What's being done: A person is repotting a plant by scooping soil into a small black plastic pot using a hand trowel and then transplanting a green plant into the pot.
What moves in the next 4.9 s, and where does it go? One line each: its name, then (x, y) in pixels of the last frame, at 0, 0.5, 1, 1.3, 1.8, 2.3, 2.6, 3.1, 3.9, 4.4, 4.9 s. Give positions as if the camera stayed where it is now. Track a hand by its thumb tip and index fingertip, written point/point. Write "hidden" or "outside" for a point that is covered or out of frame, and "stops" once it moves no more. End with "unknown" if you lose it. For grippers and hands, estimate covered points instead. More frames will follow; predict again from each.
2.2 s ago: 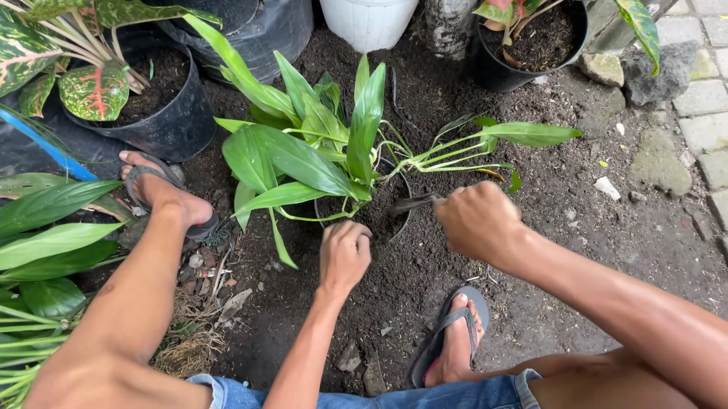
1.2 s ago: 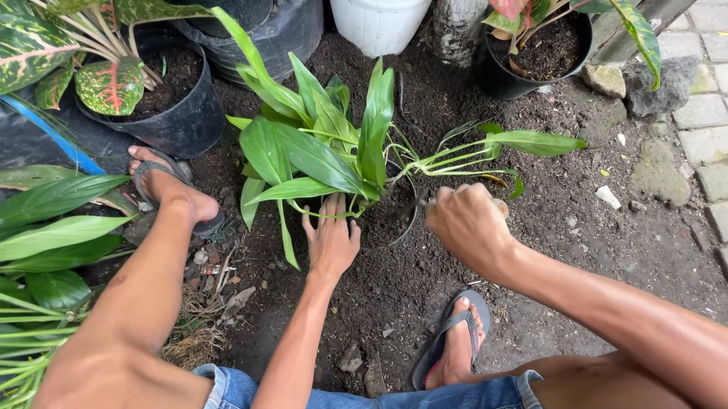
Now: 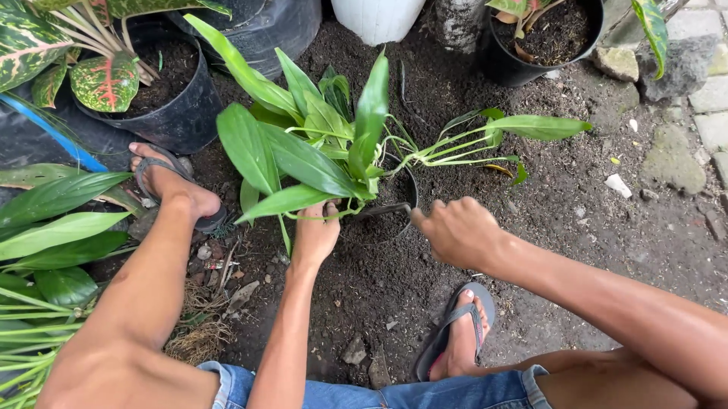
hand trowel: (396, 209) (418, 218) (423, 195) (410, 204) (410, 212) (412, 209) (417, 207) (414, 177) (429, 181) (414, 215) (409, 221)
left hand: (330, 209)/(338, 197) (353, 233)/(366, 235) (362, 236)/(372, 233) (353, 229)/(361, 217) (346, 226)/(360, 228) (345, 225)/(351, 215) (342, 221)/(340, 208) (343, 219)/(337, 192) (346, 224)/(341, 214) (348, 238)/(356, 228) (345, 237)/(357, 230)
right hand: (439, 225)/(430, 222) (463, 224)/(467, 223) (469, 206)/(475, 209) (457, 219)/(457, 213) (445, 225)/(445, 225) (447, 225)/(444, 219) (458, 219)/(453, 209) (465, 193)/(458, 189) (461, 190)/(469, 197) (454, 228)/(458, 232) (448, 233)/(453, 228)

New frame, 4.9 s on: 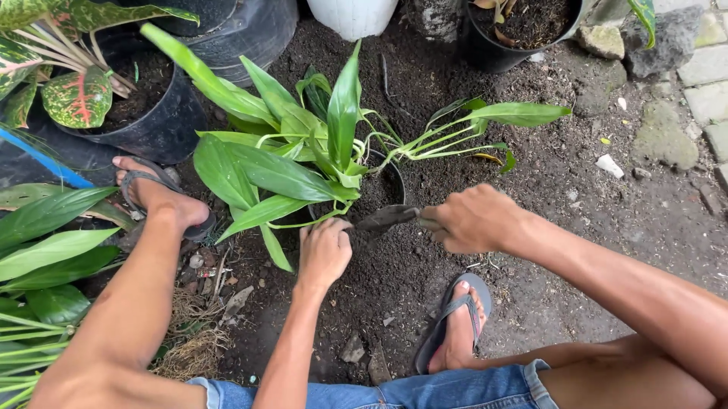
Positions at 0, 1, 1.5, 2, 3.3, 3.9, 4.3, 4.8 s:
hand trowel: (400, 216) (412, 193) (404, 210) (399, 216) (392, 208) (394, 214) (404, 205) (395, 206)
left hand: (339, 235)/(351, 228) (350, 235)/(361, 236) (348, 227)/(357, 225) (330, 222)/(337, 211) (322, 224)/(336, 205) (327, 228)/(345, 235) (331, 230)/(344, 222) (332, 220)/(331, 191)
right hand: (439, 225)/(444, 220) (458, 205)/(463, 204) (439, 224)/(449, 227) (442, 226)/(443, 224) (422, 223)/(423, 212) (427, 228)/(431, 217) (435, 219)/(442, 208) (445, 218)/(454, 217)

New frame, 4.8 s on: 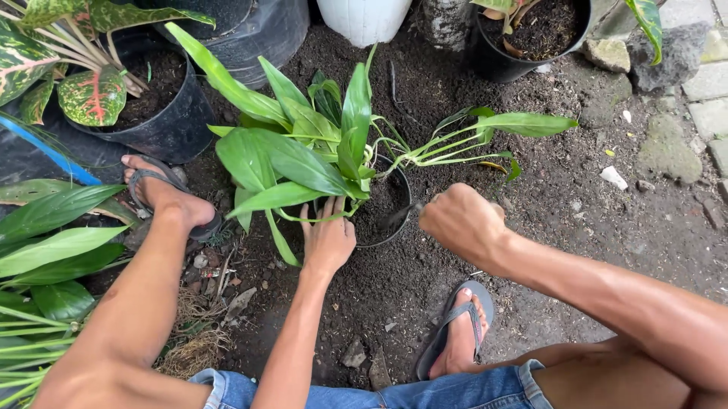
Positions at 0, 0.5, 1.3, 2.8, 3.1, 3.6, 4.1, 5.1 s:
hand trowel: (405, 211) (409, 208) (413, 211) (415, 187) (401, 216) (408, 190) (401, 214) (405, 203)
bushy green plant with long leaves: (314, 143) (314, 143) (314, 143) (314, 143) (303, 176) (305, 166) stops
left hand: (341, 223)/(341, 195) (344, 228)/(338, 206) (348, 232)/(345, 216) (345, 234)/(343, 225) (352, 243)/(355, 248) (339, 232)/(343, 215) (350, 240)/(355, 227) (357, 235)/(360, 237)
right hand: (454, 224)/(463, 224) (456, 210)/(465, 212) (455, 210)/(458, 222) (451, 199)/(466, 207) (433, 226)/(453, 224) (446, 195)/(459, 199) (439, 216)/(452, 219) (443, 218)/(458, 218)

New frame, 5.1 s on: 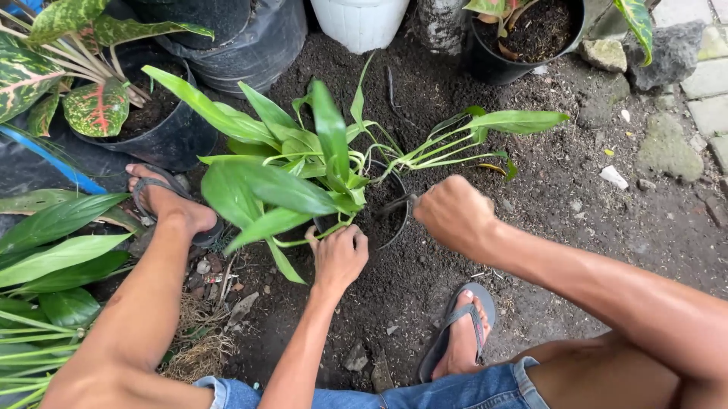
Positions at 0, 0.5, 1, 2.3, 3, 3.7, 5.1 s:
hand trowel: (400, 203) (401, 220) (406, 213) (399, 197) (396, 202) (397, 204) hidden
bushy green plant with long leaves: (296, 168) (303, 173) (301, 170) (296, 159) (304, 167) (295, 148) (350, 151)
left hand: (354, 236)/(358, 237) (356, 234)/(360, 233) (349, 236)/(352, 218) (350, 222)/(335, 202) (345, 227)/(345, 222) (340, 232)/(346, 212) (368, 209)/(333, 183)
right hand: (439, 216)/(454, 216) (435, 238)/(450, 234) (442, 225)/(456, 218) (440, 197)/(443, 200) (431, 217)/(445, 218) (435, 216)/(447, 216) (496, 213)/(500, 206)

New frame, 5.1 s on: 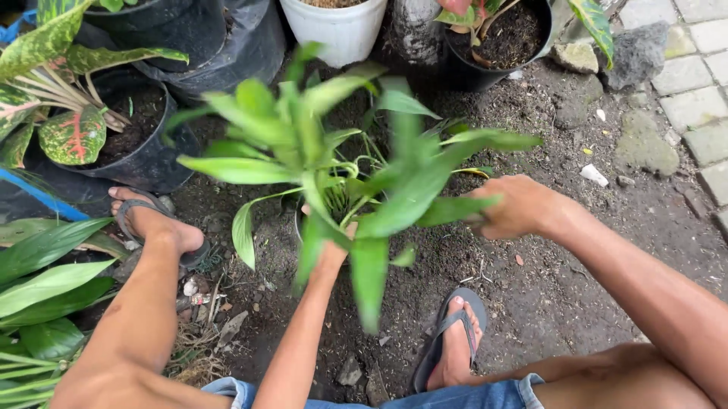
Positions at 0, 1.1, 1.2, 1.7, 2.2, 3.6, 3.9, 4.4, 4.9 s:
hand trowel: hidden (381, 207) (382, 214) (398, 220) (393, 220) (387, 214) (397, 202) (400, 215) (417, 199)
bushy green plant with long leaves: (330, 165) (279, 167) (277, 168) (279, 159) (248, 223) (261, 197) (261, 197) (261, 190) (267, 187)
left hand: (351, 222)/(314, 198) (347, 244)/(324, 220) (340, 241)/(322, 225) (330, 236)/(318, 213) (382, 278)/(327, 238) (375, 263)/(360, 241) (376, 255)/(366, 225) (393, 266)/(363, 234) (388, 237)/(379, 225)
right hand: (475, 223)/(479, 215) (419, 219)/(430, 222) (424, 216)/(435, 219) (440, 228)/(437, 222) (426, 231)/(433, 227) (429, 223)/(434, 216) (447, 228)/(452, 213) (449, 235)/(452, 223) (471, 224)/(469, 203)

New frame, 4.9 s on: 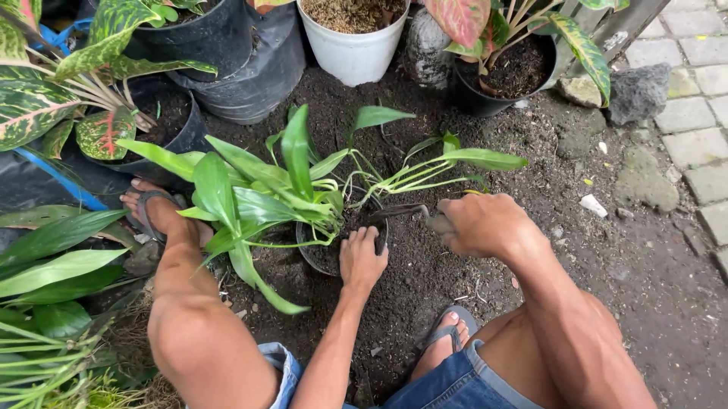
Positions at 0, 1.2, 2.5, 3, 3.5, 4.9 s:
hand trowel: (407, 210) (383, 226) (416, 211) (442, 231) (425, 212) (405, 232)
bushy green plant with long leaves: (271, 193) (268, 192) (275, 188) (312, 153) (292, 228) (291, 181)
left hand: (383, 247)/(375, 235) (351, 280)/(344, 256) (352, 237)/(321, 227) (350, 207)/(327, 204) (351, 221)/(338, 218) (352, 220)/(332, 201)
right hand: (455, 235)/(456, 216) (424, 244)/(422, 231) (461, 227)/(466, 228) (462, 245)/(478, 250) (452, 233)/(461, 232) (367, 190)/(369, 194)

